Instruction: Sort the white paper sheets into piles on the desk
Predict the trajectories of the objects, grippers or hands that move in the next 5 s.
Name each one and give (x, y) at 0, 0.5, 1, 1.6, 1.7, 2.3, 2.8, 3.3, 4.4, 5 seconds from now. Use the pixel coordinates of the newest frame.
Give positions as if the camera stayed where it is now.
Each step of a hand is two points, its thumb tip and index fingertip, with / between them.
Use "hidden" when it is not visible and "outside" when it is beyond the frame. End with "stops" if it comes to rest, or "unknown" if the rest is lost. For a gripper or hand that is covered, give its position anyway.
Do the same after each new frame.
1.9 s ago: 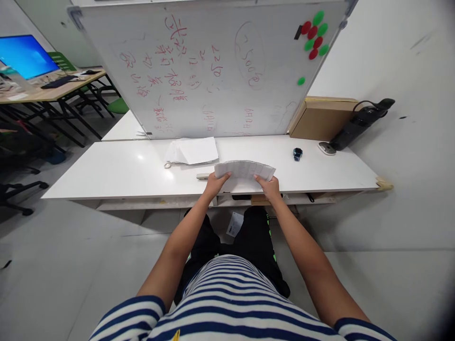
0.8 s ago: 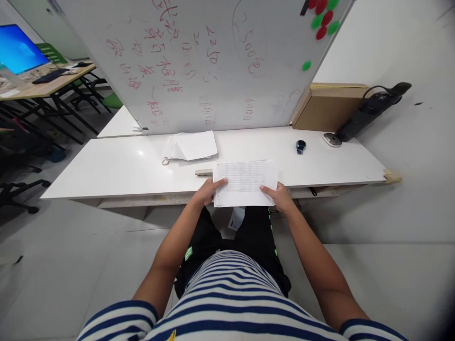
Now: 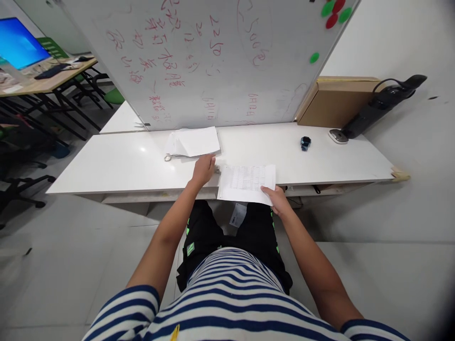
printed paper sheets: (247, 183) (241, 186) (242, 184) (240, 185) (239, 185) (239, 186) (241, 183) (241, 185) (264, 186) (263, 187)
left hand: (215, 159)/(217, 156) (215, 161)/(217, 159) (215, 161)/(217, 164) (216, 162)/(218, 163) (216, 162)/(218, 163) (217, 164)/(218, 166) (218, 165)/(221, 163) (216, 162)/(219, 162) (227, 184)/(236, 186) (226, 185)/(235, 186)
right hand: (261, 187)/(260, 184) (254, 188)/(254, 185) (256, 188)/(255, 185) (254, 188)/(253, 185) (253, 188)/(253, 185) (253, 188)/(253, 185) (254, 186)/(255, 184) (254, 187)/(254, 185) (283, 191)/(283, 180) (282, 191)/(282, 181)

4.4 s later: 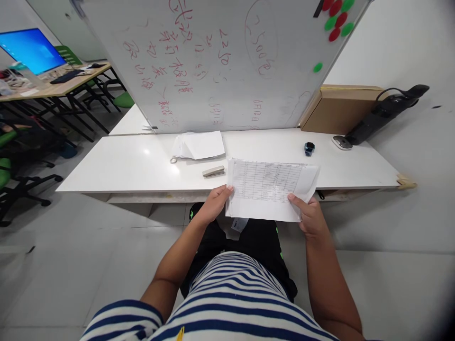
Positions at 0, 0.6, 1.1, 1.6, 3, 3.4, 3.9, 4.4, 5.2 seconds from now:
printed paper sheets: (269, 189) (268, 190) (253, 198) (269, 177) (260, 138) stops
blank white paper sheets: (204, 145) (204, 145) (204, 145) (204, 145) (204, 145) (204, 145) (207, 141) (240, 168) (276, 201)
left hand: (233, 186)/(241, 188) (233, 186)/(241, 188) (232, 192)/(236, 196) (250, 171)/(251, 178) (250, 178)/(249, 169) (224, 153)/(226, 154) (211, 153)/(211, 155) (240, 183)/(247, 178) (198, 157)/(198, 160)
right hand: (289, 194)/(288, 184) (287, 194)/(287, 184) (268, 203)/(267, 198) (268, 186)/(267, 185) (260, 151)/(262, 155) (252, 164)/(254, 160) (253, 162)/(254, 159) (250, 172)/(248, 167) (278, 215)/(279, 212)

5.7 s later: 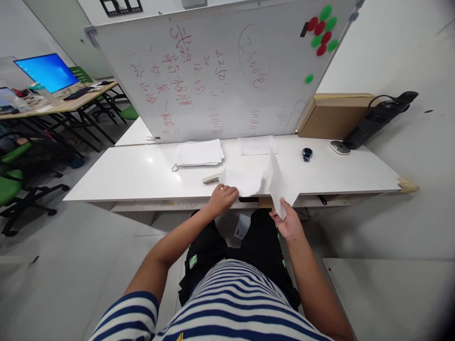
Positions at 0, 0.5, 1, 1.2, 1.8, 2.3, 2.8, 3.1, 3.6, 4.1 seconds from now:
blank white paper sheets: (280, 185) (259, 198) (271, 204) (277, 206) (273, 207) (264, 203) (267, 199) (262, 192) (249, 175) (243, 177)
left hand: (234, 195)/(236, 194) (242, 211)/(247, 210) (215, 168)/(217, 161) (209, 164)/(210, 161) (210, 157)/(210, 161) (255, 217)/(261, 217) (244, 198)/(238, 183) (240, 188)/(240, 186) (238, 175)/(236, 173) (228, 174)/(229, 175)
right hand: (280, 199)/(278, 196) (267, 207)/(270, 203) (278, 216)/(280, 214) (283, 220)/(285, 218) (279, 219)/(282, 217) (287, 208)/(274, 206) (278, 210)/(276, 207) (274, 198)/(274, 194) (262, 180)/(262, 181) (254, 184)/(255, 181)

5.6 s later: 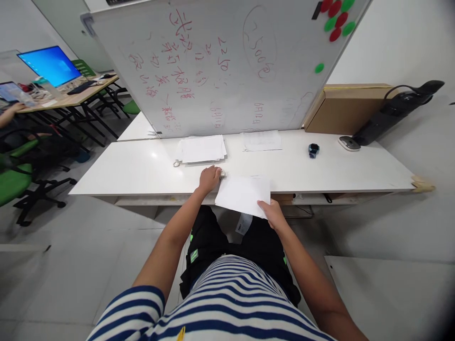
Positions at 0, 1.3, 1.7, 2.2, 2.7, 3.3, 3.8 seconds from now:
blank white paper sheets: (244, 194) (246, 193) (243, 194) (242, 193) (243, 191) (242, 191) (260, 181)
left hand: (220, 169)/(222, 172) (216, 168)/(217, 161) (217, 168)/(217, 161) (217, 170)/(221, 167) stops
right hand: (257, 202)/(256, 199) (259, 202)/(261, 201) (256, 201)/(257, 200) (255, 200)/(255, 197) (255, 198)/(255, 195) (256, 197)/(256, 195) (272, 189)/(274, 187)

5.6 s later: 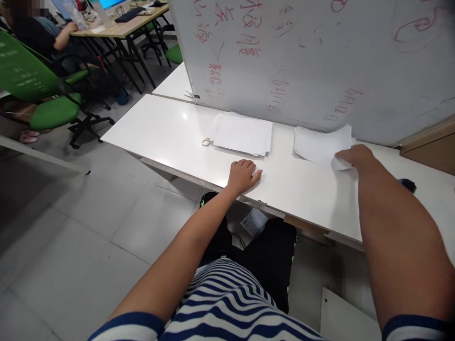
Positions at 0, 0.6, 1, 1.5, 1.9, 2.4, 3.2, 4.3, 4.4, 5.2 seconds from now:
blank white paper sheets: (242, 134) (242, 134) (242, 135) (239, 134) (239, 133) (241, 133) (326, 167) (283, 217) (276, 222) (300, 231)
left hand: (260, 171)/(257, 169) (260, 172)/(255, 171) (259, 174)/(253, 172) (257, 173)/(253, 172) (257, 173)/(252, 172) (257, 173)/(253, 172) (257, 171)/(253, 171) (253, 198)/(264, 209) (260, 205)/(264, 209) (282, 228)/(280, 224)
right hand: (337, 154)/(341, 152) (260, 149)/(261, 133) (249, 150)/(246, 150) (244, 153)/(245, 154) (246, 149)/(246, 154) (245, 148)/(247, 153) (340, 200)/(335, 195) (300, 243)/(293, 231) (295, 247)/(287, 236) (322, 246)/(324, 227)

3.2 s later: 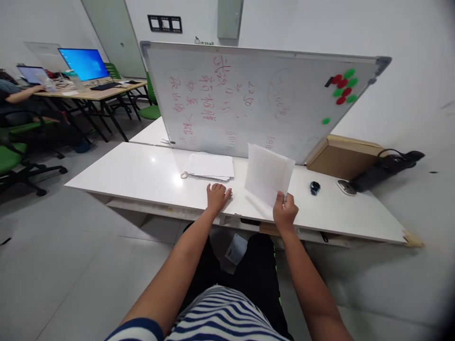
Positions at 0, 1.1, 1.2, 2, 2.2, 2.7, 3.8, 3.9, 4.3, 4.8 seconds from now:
blank white paper sheets: (268, 177) (256, 219) (252, 225) (267, 223) (270, 215) (265, 203) (283, 232) (281, 230) (277, 230) (275, 248)
single white paper sheet: (211, 165) (211, 165) (211, 165) (211, 165) (211, 165) (211, 165) (216, 164) (216, 164) (217, 162) (268, 228)
left hand: (230, 190)/(227, 191) (231, 209)/(241, 218) (237, 213)/(241, 218) (254, 219)/(253, 220) (250, 206)/(248, 207) (252, 203)/(251, 203) (216, 178)/(217, 174) (216, 177)/(215, 176) (215, 170)/(214, 171) (254, 238)/(259, 235)
right hand: (281, 194)/(279, 194) (272, 238)/(265, 229) (270, 242)/(262, 235) (283, 230)/(282, 219) (285, 223)/(285, 219) (275, 209)/(273, 208) (292, 252)/(292, 251) (291, 251)/(291, 249) (287, 250)/(286, 248) (289, 238)/(276, 234)

